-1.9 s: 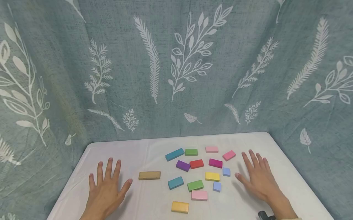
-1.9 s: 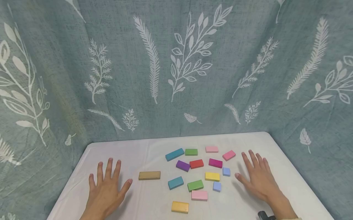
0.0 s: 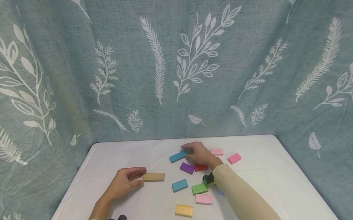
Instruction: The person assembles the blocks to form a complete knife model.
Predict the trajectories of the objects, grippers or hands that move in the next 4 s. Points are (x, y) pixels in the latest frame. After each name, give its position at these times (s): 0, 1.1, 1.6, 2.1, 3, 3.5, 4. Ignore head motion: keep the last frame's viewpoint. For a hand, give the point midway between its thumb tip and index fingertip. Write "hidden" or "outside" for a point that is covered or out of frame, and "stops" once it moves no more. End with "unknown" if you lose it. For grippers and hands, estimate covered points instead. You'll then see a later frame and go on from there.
long tan wooden block: (153, 177) (137, 175) (151, 177) (160, 176) stops
long teal block: (179, 156) (164, 174) (177, 176) (184, 176) (181, 176) stops
left hand: (140, 173) (124, 173) (137, 173) (146, 174) stops
right hand: (176, 151) (165, 168) (175, 173) (183, 173) (180, 174) (179, 173) (185, 172)

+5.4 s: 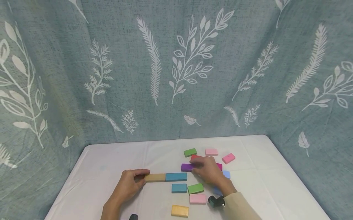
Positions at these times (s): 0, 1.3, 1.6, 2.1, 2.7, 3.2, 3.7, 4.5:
purple block: (188, 167) (194, 175) stops
bright yellow block: hidden hidden hidden hidden (217, 182) (214, 178) (208, 175) (208, 175)
right hand: (184, 165) (189, 173) (189, 173) (194, 174) (211, 178) (208, 176) (202, 172) (201, 173)

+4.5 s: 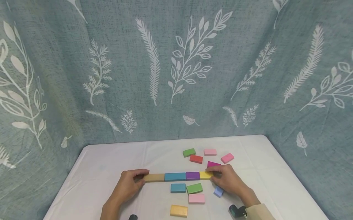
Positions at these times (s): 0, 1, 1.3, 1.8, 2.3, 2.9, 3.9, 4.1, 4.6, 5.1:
magenta block: (214, 164) (214, 164) (214, 166) (214, 166) (217, 167) (222, 174) stops
right hand: (200, 173) (202, 172) (209, 166) (211, 163) (213, 164) (217, 171) (215, 172) (215, 172) (204, 174) (191, 185)

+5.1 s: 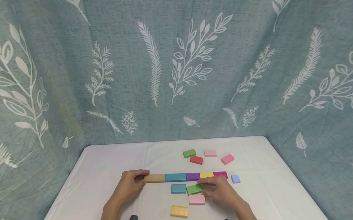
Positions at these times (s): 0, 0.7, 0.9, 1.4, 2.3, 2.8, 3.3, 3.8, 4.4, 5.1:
right hand: (192, 186) (192, 183) (192, 182) (189, 182) (187, 181) (188, 181) (185, 180) (174, 186) (174, 184) (174, 183)

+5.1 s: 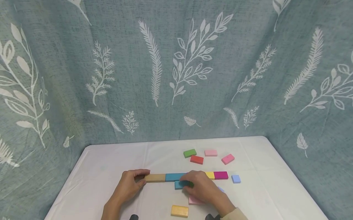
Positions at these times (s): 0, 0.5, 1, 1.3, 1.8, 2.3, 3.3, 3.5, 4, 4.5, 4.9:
light pink block: (195, 200) (195, 200) (195, 200) (195, 200) (195, 200) (196, 199) (184, 194) (183, 194) (182, 192) stops
right hand: (174, 182) (173, 181) (174, 181) (185, 181) (194, 190) (190, 195) (177, 193) (175, 192) (174, 189) (174, 189) (181, 190)

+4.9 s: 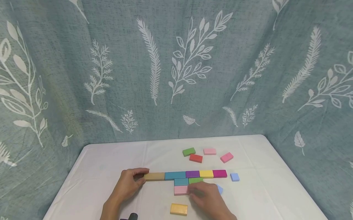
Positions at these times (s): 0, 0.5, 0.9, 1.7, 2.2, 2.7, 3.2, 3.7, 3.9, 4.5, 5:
orange-yellow block: (179, 209) (179, 209) (179, 209) (180, 209) (200, 191) (199, 189) stops
right hand: (181, 189) (194, 199) (182, 207) (176, 205) (195, 188) (193, 185) (192, 185) (191, 185) (192, 185) (217, 154) (218, 152)

